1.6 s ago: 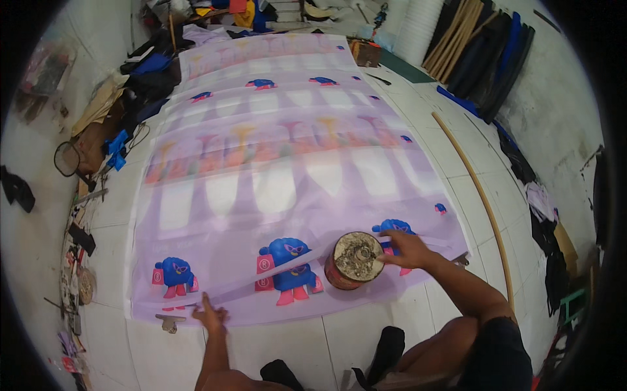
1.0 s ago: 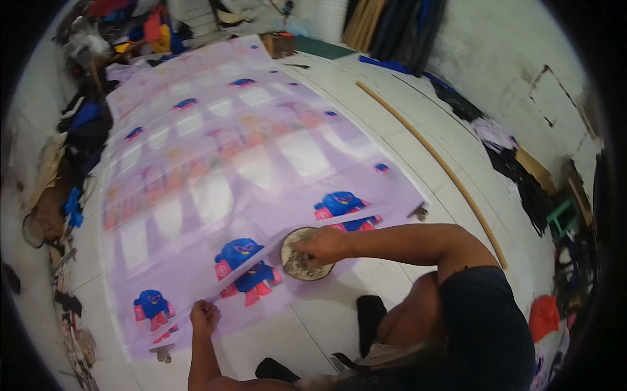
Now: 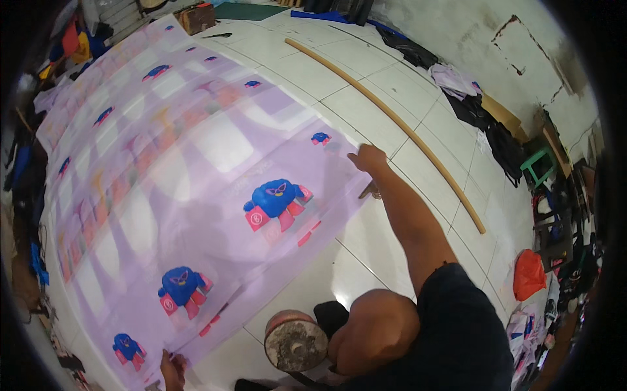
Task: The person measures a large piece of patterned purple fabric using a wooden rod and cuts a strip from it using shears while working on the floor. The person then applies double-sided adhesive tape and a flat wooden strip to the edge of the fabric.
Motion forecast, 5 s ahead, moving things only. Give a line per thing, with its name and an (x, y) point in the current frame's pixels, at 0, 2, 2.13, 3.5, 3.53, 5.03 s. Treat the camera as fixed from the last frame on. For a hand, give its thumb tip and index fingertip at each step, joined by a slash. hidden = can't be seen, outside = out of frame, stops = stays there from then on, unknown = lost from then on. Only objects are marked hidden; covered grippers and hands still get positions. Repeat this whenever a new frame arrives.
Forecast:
large patterned purple fabric: (176, 171) (202, 166) (205, 164) (260, 138) stops
left hand: (162, 348)/(171, 352) (164, 357)/(167, 363) (164, 354)/(165, 359) (343, 219)/(343, 202) stops
right hand: (348, 158)/(360, 157) (368, 166)/(379, 159) (373, 166)/(384, 159) (377, 167)/(382, 170) (377, 166)/(381, 170) (377, 177)/(376, 191)

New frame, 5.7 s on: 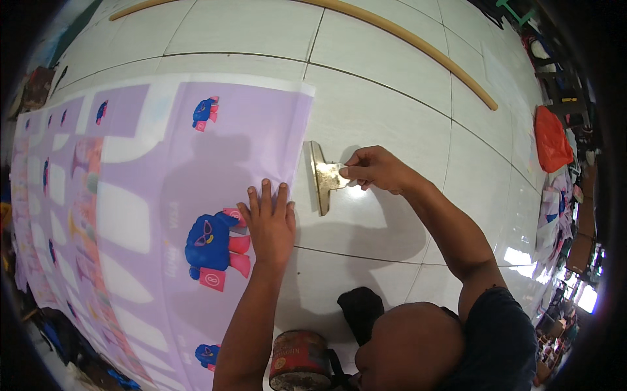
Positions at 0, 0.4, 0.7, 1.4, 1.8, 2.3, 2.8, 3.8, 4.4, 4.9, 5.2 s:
red cement-filled tin can: (301, 363) (301, 363) (301, 363) (301, 363) (301, 363) (301, 363) (301, 363) (303, 363) (243, 368) (225, 356) (227, 356)
wide metal bulldog clip: (326, 177) (301, 156) (308, 118) (307, 126) stops
left hand: (290, 206)/(282, 187) (290, 206)/(284, 187) (291, 205)/(285, 187) (262, 229)/(247, 207) (195, 383)/(182, 375) (249, 379)/(232, 377) (258, 369)/(246, 364) (260, 368)/(250, 364) (266, 368)/(251, 365) (261, 372)/(245, 367) outside
right hand: (341, 171)/(349, 174) (318, 152)/(327, 158) (322, 118)/(327, 128) (329, 114)/(344, 112) (269, 325)/(255, 312) (321, 388)/(298, 383) (283, 310)/(262, 310) (322, 378)/(308, 374) (252, 382)/(243, 379) (230, 373)/(215, 357) (205, 372)/(189, 362)

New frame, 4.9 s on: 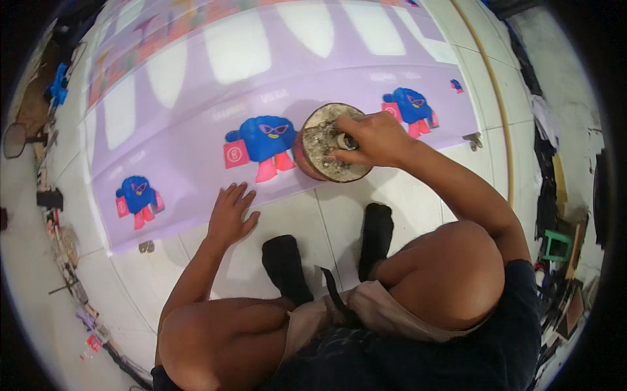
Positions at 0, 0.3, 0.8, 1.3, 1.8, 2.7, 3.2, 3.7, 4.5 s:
wide metal bulldog clip: (146, 246) (146, 246) (146, 246) (146, 246) (146, 246) (153, 240) (182, 275) (188, 281) (188, 281)
large patterned purple fabric: (269, 68) (269, 68) (269, 68) (269, 68) (269, 68) (269, 68) (269, 68) (192, 67) (184, 71)
left hand: (252, 212)/(249, 190) (149, 227)/(142, 214) (131, 282)/(123, 276) (139, 255)/(131, 236) (137, 246)/(132, 234) (147, 240)/(149, 242) (159, 271)/(153, 277) (137, 216)/(145, 232) (130, 229)/(135, 234)
right hand: (335, 154)/(346, 130) (343, 120)/(350, 97) (305, 92)/(294, 76) (236, 217)/(227, 210) (221, 211)/(217, 205) (222, 214)/(219, 206) (226, 210)/(221, 201) (228, 206)/(224, 198) (228, 212)/(221, 204)

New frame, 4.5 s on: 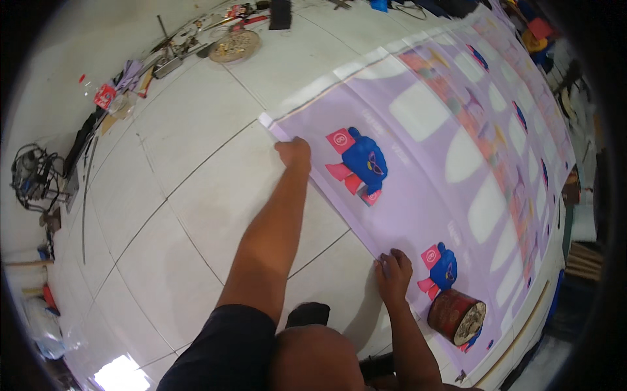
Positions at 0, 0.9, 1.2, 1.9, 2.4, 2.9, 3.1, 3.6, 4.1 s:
wide metal bulldog clip: (265, 234) (265, 234) (265, 234) (265, 238) (288, 242) (313, 270) stops
large patterned purple fabric: (456, 161) (464, 193) (465, 188) (454, 161) (454, 157) (453, 155) stops
left hand: (294, 138)/(285, 143) (278, 129)/(275, 131) (273, 127)/(266, 130) (271, 125)/(271, 131) (271, 122)/(271, 131) (266, 129)/(269, 127) (269, 128)/(267, 128) (271, 122)/(259, 112) (267, 127)/(261, 115)
right hand: (378, 264)/(385, 256) (377, 266)/(384, 257) (368, 257)/(375, 241) (278, 243)/(272, 218) (295, 254)/(298, 242) (341, 243)/(351, 220) (339, 218)/(340, 198) (331, 206)/(333, 190) (328, 203)/(332, 191)

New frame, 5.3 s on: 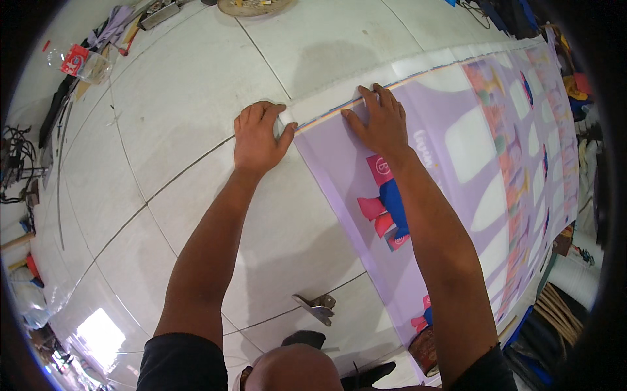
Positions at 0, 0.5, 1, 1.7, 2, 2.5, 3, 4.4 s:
wide metal bulldog clip: (316, 308) (315, 300) (329, 305) (371, 262) (369, 249) (372, 266) stops
large patterned purple fabric: (480, 181) (467, 252) stops
left hand: (292, 126)/(283, 108) (288, 120)/(279, 104) (281, 112)/(272, 94) (283, 114)/(273, 96) (286, 117)/(274, 99) (254, 188)/(245, 171) outside/(182, 389) outside
right hand: (349, 112)/(364, 87) (312, 312)/(323, 290) (331, 309)/(324, 307) (351, 264)/(336, 259) (345, 247)/(330, 243) (319, 326)/(316, 322) outside outside

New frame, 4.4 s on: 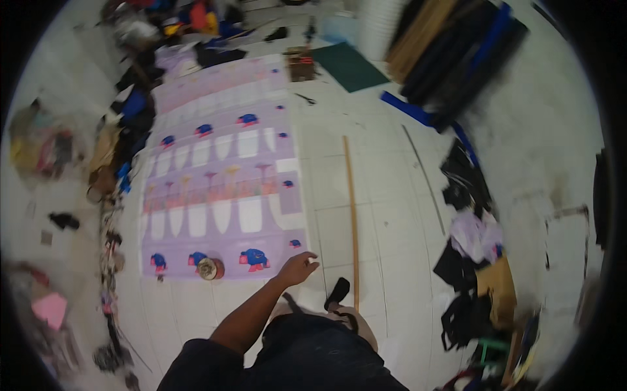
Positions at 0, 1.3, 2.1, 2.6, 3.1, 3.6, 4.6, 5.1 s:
long wooden rod: (354, 220) (354, 220) (354, 220) (354, 220) (354, 220) (354, 220) (354, 220) (273, 196)
left hand: (317, 265)/(314, 257) (307, 122)/(308, 131) (381, 82)/(385, 85) (291, 172)/(288, 183) (291, 174)/(288, 186) (288, 179)/(283, 187) (358, 206)/(365, 207) (290, 176)/(287, 178)
right hand: (372, 365)/(370, 370) (330, 74)/(326, 75) (351, 57)/(357, 61) (282, 107)/(275, 104) (285, 109)/(277, 104) (284, 110)/(276, 103) (276, 106)/(273, 105) (292, 136)/(280, 142)

